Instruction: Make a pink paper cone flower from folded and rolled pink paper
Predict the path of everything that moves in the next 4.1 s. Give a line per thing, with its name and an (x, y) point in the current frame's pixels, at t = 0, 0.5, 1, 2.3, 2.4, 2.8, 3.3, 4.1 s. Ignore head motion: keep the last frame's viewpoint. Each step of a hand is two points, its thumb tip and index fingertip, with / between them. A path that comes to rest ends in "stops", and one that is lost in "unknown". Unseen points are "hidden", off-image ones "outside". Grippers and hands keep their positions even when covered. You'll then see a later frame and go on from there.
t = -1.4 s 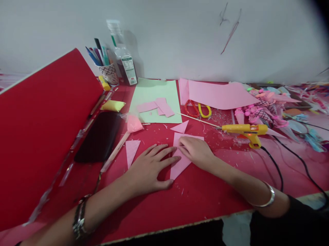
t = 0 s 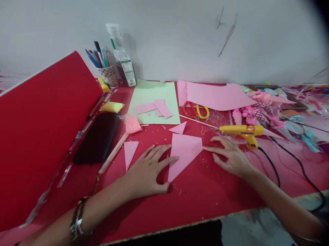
large angular pink paper piece: (183, 152) (182, 153) (189, 154) (177, 165) (177, 163) (177, 157) stops
left hand: (167, 183)/(178, 158) (171, 186)/(178, 154) (168, 157)/(177, 152) (162, 174)/(171, 170) (163, 174)/(170, 170) (165, 167)/(158, 169) (161, 166)/(157, 161) (147, 172)/(163, 168)
right hand: (214, 154)/(204, 149) (200, 156)/(200, 157) (203, 159)/(201, 154) (188, 173)/(183, 172) (187, 171)/(183, 172) (183, 165)/(185, 166) (183, 160)/(188, 162) (186, 159)/(183, 154)

